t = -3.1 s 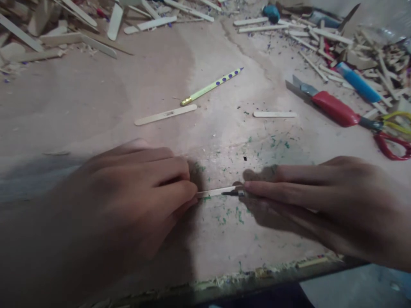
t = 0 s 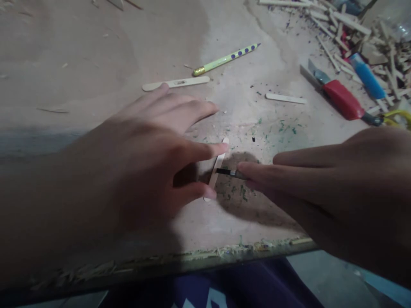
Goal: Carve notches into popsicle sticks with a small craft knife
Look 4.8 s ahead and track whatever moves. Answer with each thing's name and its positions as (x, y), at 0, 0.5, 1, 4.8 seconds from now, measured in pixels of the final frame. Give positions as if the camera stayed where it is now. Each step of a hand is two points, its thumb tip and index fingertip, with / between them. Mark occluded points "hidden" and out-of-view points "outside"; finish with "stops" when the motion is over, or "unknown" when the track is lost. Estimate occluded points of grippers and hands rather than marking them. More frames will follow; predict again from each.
left hand: (209, 164)/(213, 158) (218, 179)/(217, 156) (217, 180)/(220, 155) unknown

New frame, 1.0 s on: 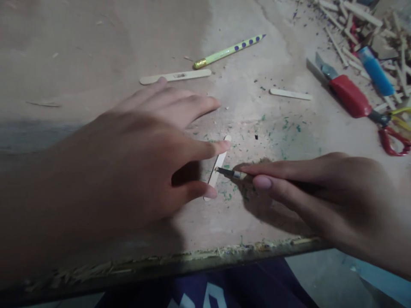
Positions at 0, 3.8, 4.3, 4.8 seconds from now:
right hand: (249, 179)/(244, 210) (248, 185)/(238, 168) stops

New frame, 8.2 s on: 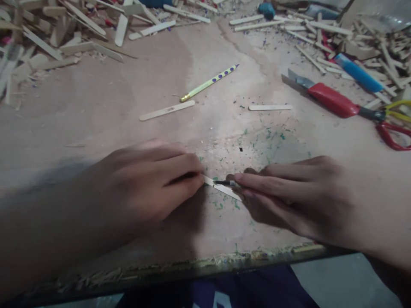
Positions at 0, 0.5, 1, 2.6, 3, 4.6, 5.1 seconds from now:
small craft knife: (234, 184) (236, 186) hidden (229, 183) (231, 184) (244, 195) (245, 178)
wooden popsicle stick: (217, 187) (215, 186) (214, 184) (210, 180) (209, 182) hidden (212, 166)
left hand: (198, 185)/(203, 183) (196, 187)/(196, 189) (198, 184)/(196, 191) (160, 197)/(189, 197) (169, 201)/(187, 201) unknown
right hand: (247, 190)/(233, 181) (248, 204)/(237, 187) unknown

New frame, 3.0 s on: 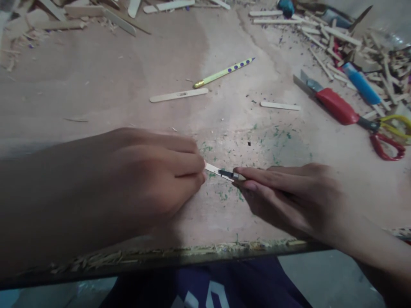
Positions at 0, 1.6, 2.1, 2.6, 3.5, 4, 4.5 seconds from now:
small craft knife: (238, 176) (251, 188) (253, 172) (254, 168) (247, 174) stops
wooden popsicle stick: (218, 172) hidden (222, 157) (224, 161) (228, 168) stops
right hand: (245, 185)/(229, 174) (263, 193)/(239, 184) (261, 175)/(249, 178) (262, 175)/(249, 167) (254, 183)/(244, 174) (257, 185)/(247, 175) unknown

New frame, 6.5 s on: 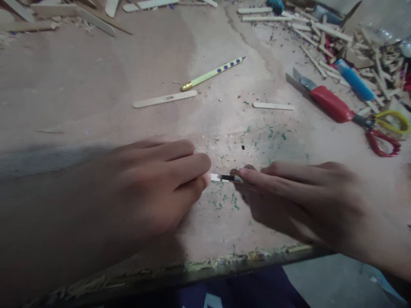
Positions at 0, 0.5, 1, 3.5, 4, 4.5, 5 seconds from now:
right hand: (253, 192)/(236, 178) (252, 187)/(235, 194) (251, 193)/(232, 180) (269, 183)/(243, 177) (269, 190)/(238, 175) (254, 182)/(231, 174) (251, 177)/(230, 172)

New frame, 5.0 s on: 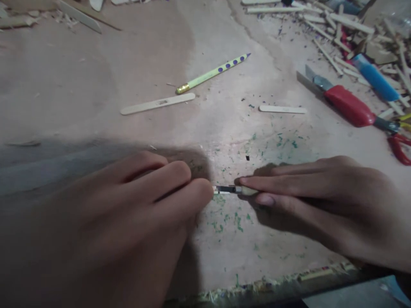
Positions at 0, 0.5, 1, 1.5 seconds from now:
left hand: (174, 205)/(196, 217) (184, 200)/(188, 227) (188, 205)/(190, 226) (185, 210)/(185, 232)

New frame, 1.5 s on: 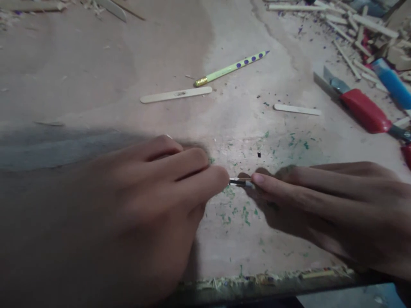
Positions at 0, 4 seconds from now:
small craft knife: (250, 183) (262, 180)
left hand: (197, 198)/(194, 221) (203, 168)/(210, 177)
right hand: (264, 198)/(242, 184) (278, 185)/(252, 180)

